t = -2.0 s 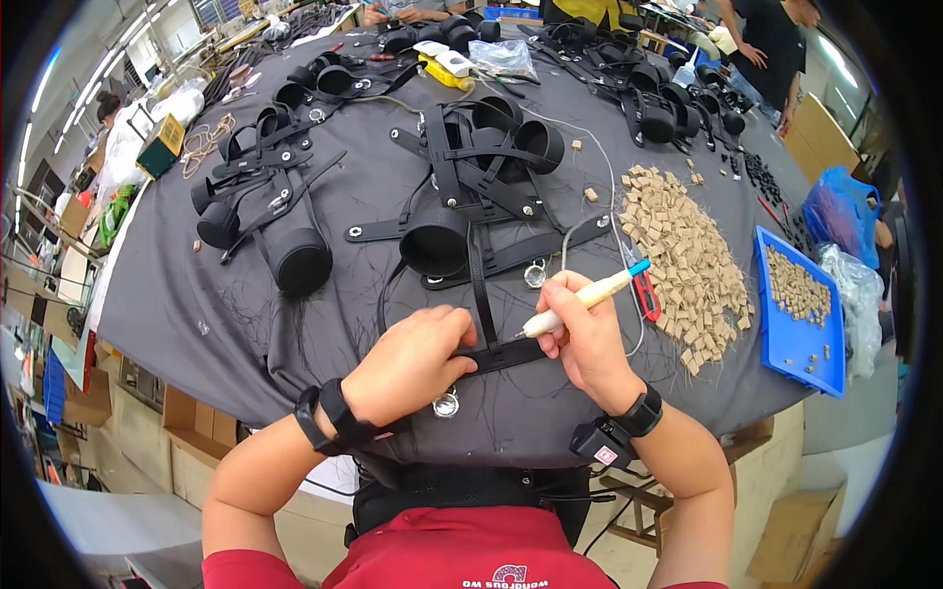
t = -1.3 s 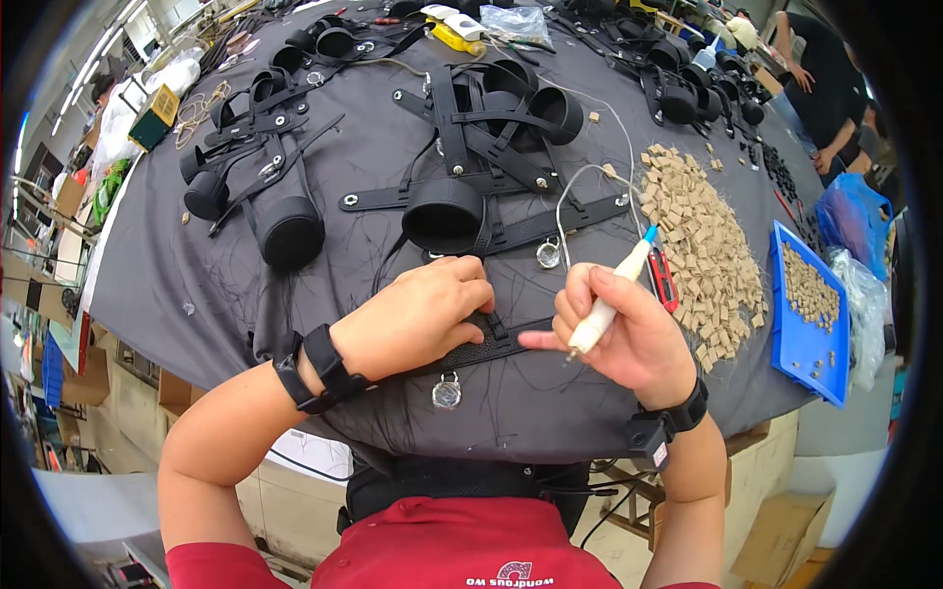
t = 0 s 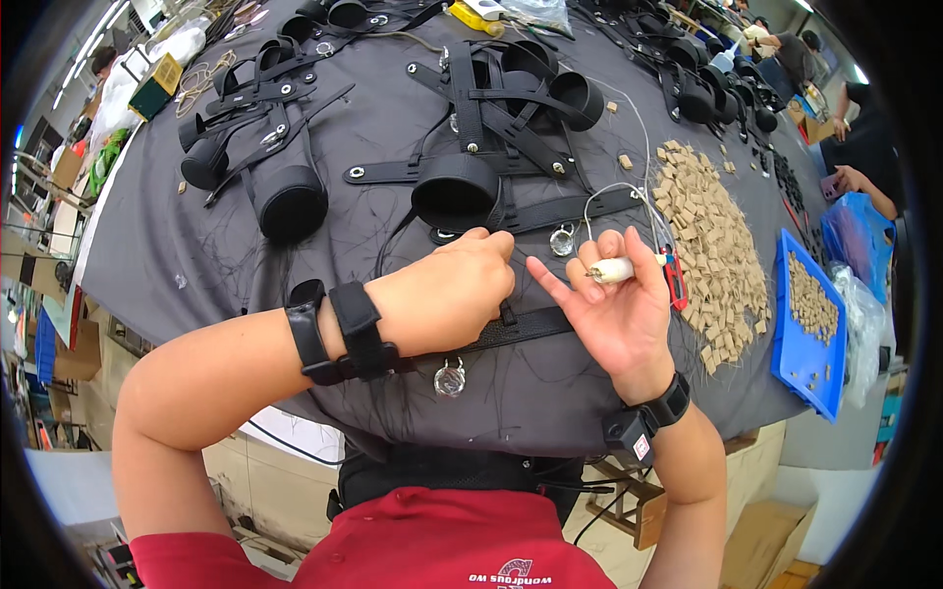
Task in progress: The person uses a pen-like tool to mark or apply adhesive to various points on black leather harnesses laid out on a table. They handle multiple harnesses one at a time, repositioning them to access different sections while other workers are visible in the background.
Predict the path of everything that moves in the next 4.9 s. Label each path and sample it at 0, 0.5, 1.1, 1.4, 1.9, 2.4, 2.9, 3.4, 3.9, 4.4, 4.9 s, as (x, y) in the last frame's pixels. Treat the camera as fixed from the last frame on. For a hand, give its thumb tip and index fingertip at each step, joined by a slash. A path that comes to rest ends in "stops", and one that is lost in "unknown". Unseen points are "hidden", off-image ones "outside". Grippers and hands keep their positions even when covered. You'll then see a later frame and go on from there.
cream pen-like corded tool with blue end: (616, 269) (618, 261) (624, 271) (621, 283) (625, 277) (612, 281) (606, 284) (603, 284) (603, 284) (605, 286) (612, 283)
black leather cup harness: (454, 196) (454, 192) (450, 186) (446, 186) (443, 175) (396, 185) (396, 186) (396, 188) (395, 189) (395, 188) (383, 185)
left hand: (490, 317)/(482, 301) (497, 327)/(526, 303) (488, 291)/(499, 276) (483, 289)/(486, 279) (501, 276)/(492, 268) (505, 263)/(501, 261) unknown
right hand: (632, 224)/(619, 256) (636, 223)/(622, 245) (614, 239)/(596, 260) (586, 256)/(573, 267) (585, 250)/(574, 265) (566, 256)/(565, 267) (555, 264)/(556, 273) (550, 268)/(553, 272) (548, 268)/(552, 272) (550, 267)/(555, 274) (562, 264)/(562, 273)

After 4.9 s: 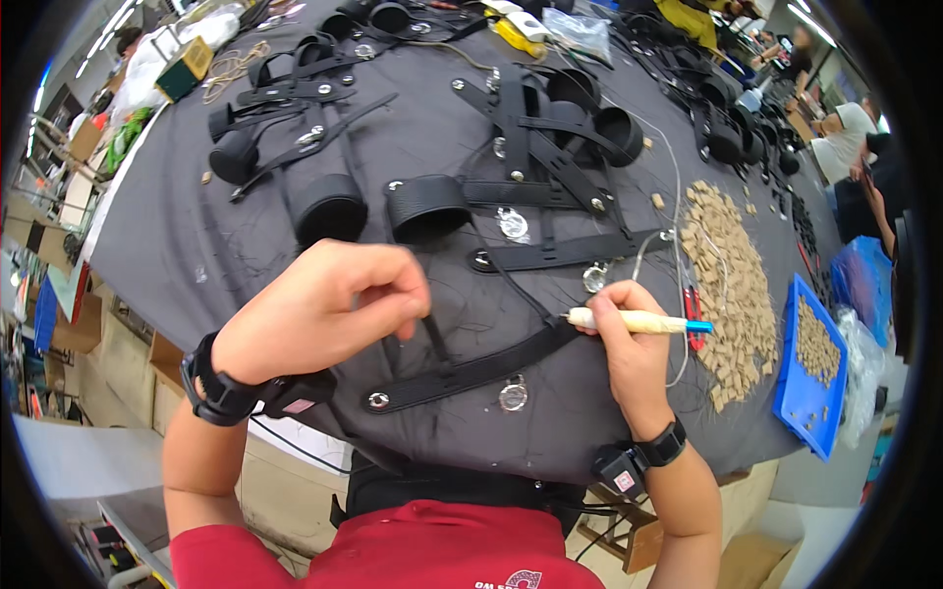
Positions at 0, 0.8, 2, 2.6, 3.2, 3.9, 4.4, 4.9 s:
cream pen-like corded tool with blue end: (638, 321) (575, 303) (549, 328) (534, 342) (529, 343) (581, 311) (579, 307) (533, 343)
black leather cup harness: (427, 208) (424, 206) (417, 210) (417, 210) (416, 208) (408, 226) (396, 229) (397, 229)
left hand: (406, 309)/(402, 314) (437, 362)/(441, 335) (418, 369)/(421, 357) (423, 358)/(426, 351) (422, 348)/(426, 341) (438, 393)/(420, 362) (443, 348)/(428, 345) (424, 362)/(417, 353)
right hand: (592, 299)/(590, 307) (533, 289)/(533, 311) (496, 322)/(496, 332) (469, 344)/(481, 346) (469, 345)/(479, 345) (553, 291)/(545, 311) (540, 290)/(534, 310) (469, 348)/(481, 354)

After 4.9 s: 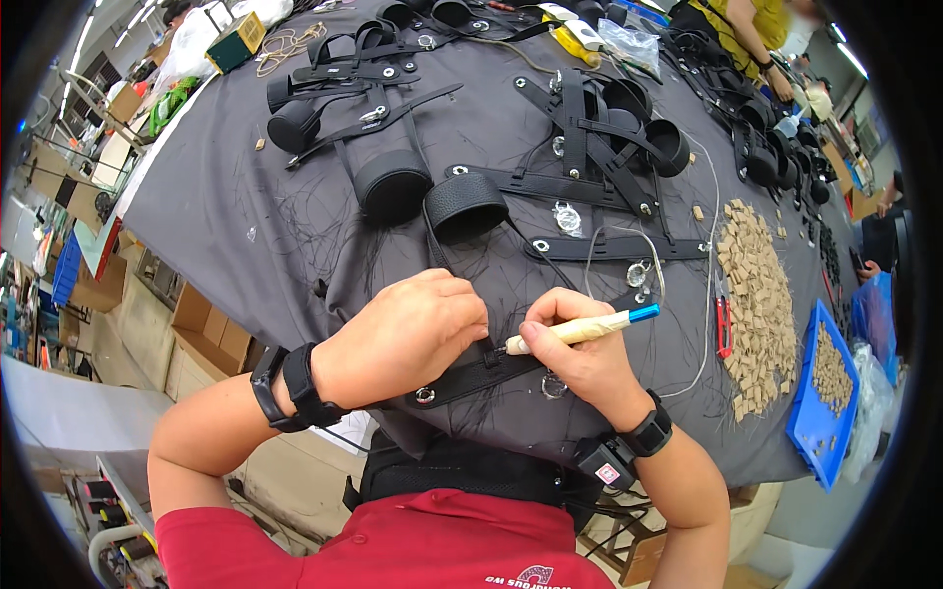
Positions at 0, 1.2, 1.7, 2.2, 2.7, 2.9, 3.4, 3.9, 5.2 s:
cream pen-like corded tool with blue end: (581, 330) (576, 332) (577, 329) (620, 302) (806, 282) (824, 293) (759, 296) (694, 299) (681, 453)
black leather cup harness: (466, 208) (464, 207) (470, 201) (475, 206) (469, 199) (602, 224) (647, 265) (635, 258) (642, 279)
left hand: (476, 338)/(471, 329) (478, 324)/(470, 318) (474, 317)/(468, 311) (437, 365)/(453, 306) (481, 292)/(509, 266) (448, 134)/(469, 112) (532, 468)/(555, 403) (472, 371)/(490, 357) (585, 396)/(571, 381)
right hand: (521, 328)/(530, 336) (516, 333)/(527, 335) (518, 329)/(526, 332) (590, 283)/(579, 298) (825, 260)/(809, 281) (839, 272)/(823, 294) (765, 260)/(740, 284) (673, 273)/(650, 290) (682, 434)/(658, 443)

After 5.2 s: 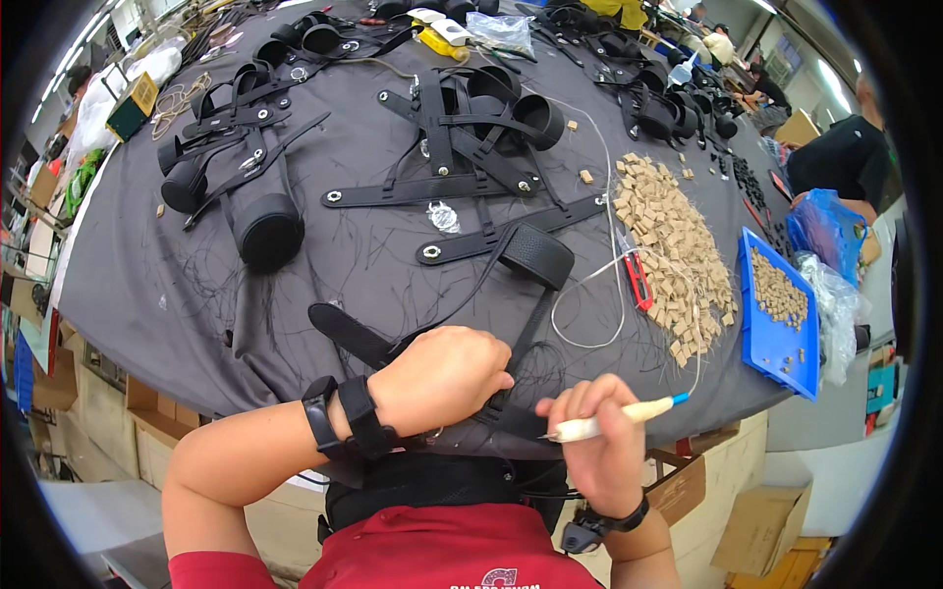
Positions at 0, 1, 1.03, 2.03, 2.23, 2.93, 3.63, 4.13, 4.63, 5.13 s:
cream pen-like corded tool with blue end: (616, 418) (581, 422) (580, 422) (538, 407) (552, 409) (630, 379) (632, 409) (586, 416) stops
black leather cup harness: (536, 256) (527, 248) (526, 248) stops
left hand: (505, 384)/(488, 372) (498, 369)/(493, 362) (499, 369)/(493, 361) (490, 334)/(479, 329) (486, 333)/(475, 326) (484, 400)/(488, 378) (486, 387)/(480, 377) (495, 386)/(489, 380) (502, 381)/(492, 378) (499, 380)/(492, 375)
right hand: (609, 399)/(589, 413) (535, 401)/(544, 392) (535, 400)/(544, 393) (483, 391)/(497, 378) (503, 389)/(518, 378) (637, 350)/(615, 372) (597, 392)/(595, 386) (537, 392)/(542, 395) stops

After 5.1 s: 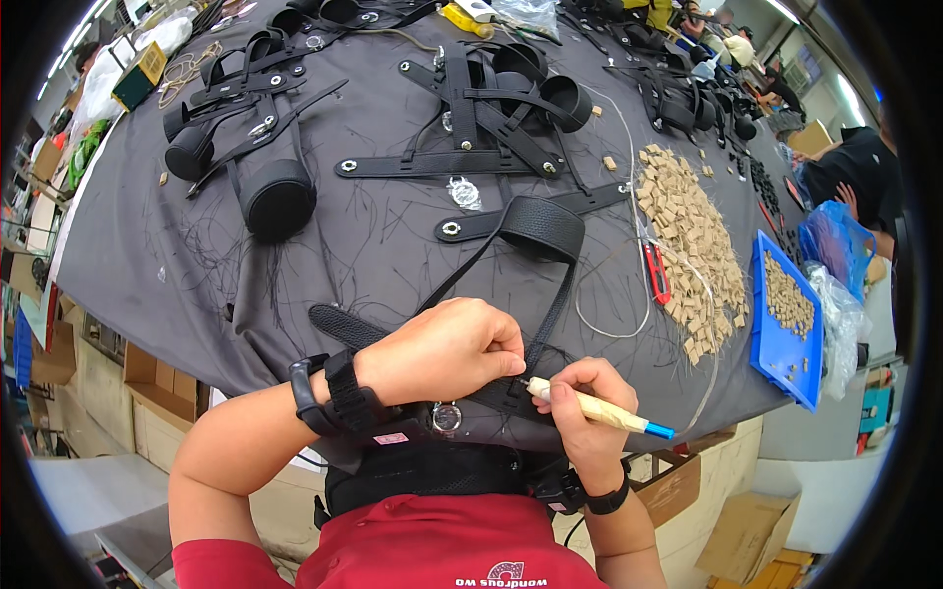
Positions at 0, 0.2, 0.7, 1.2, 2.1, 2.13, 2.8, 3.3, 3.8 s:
cream pen-like corded tool with blue end: (598, 408) (602, 406) (605, 405) (600, 406) (618, 402) (621, 402) (543, 278) (506, 316) (503, 315)
left hand: (514, 366)/(506, 361) (512, 349)/(506, 347) (494, 371)/(519, 351) (504, 366)/(501, 366) (372, 278)/(389, 250) (348, 284)/(364, 251) (419, 347)/(420, 336) (399, 326)/(394, 326) (404, 319)/(399, 319)
right hand: (549, 383)/(554, 384) (554, 380)/(557, 382) (563, 379)/(563, 383) (552, 380)/(556, 384) (580, 377)/(581, 378) (585, 376)/(586, 378) (524, 248)/(510, 271) (446, 307)/(453, 316) (444, 308)/(448, 316)

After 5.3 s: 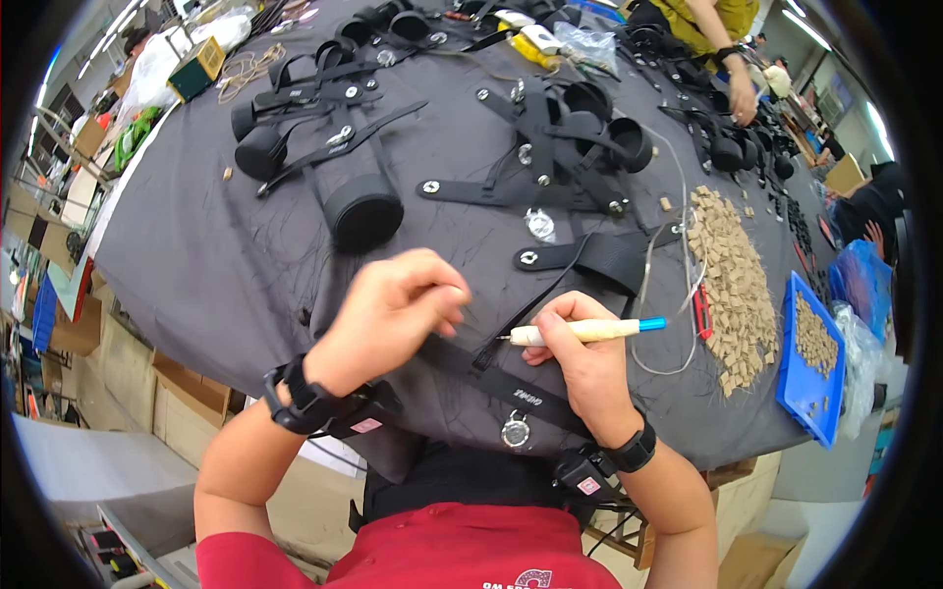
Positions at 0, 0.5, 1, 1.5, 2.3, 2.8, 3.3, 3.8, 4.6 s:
cream pen-like corded tool with blue end: (585, 331) (808, 390) (824, 400) (864, 367) hidden hidden (828, 390) (700, 396) (673, 439)
black leather cup harness: (610, 264) (612, 262) (633, 245) (483, 79) (426, 335) (511, 396) (595, 371) (602, 396) (601, 413)
left hand: (453, 299)/(457, 296) (587, 282)/(613, 233) (532, 238)/(585, 203) (418, 121)/(462, 48) (396, 335)/(440, 298) (433, 306)/(471, 141) (540, 380)/(574, 329) (565, 438)/(578, 351) (572, 449)/(578, 401)
right hand: (545, 312)/(542, 320) (835, 366)/(809, 376) (847, 386)/(824, 391) (878, 366)/(864, 375) unknown

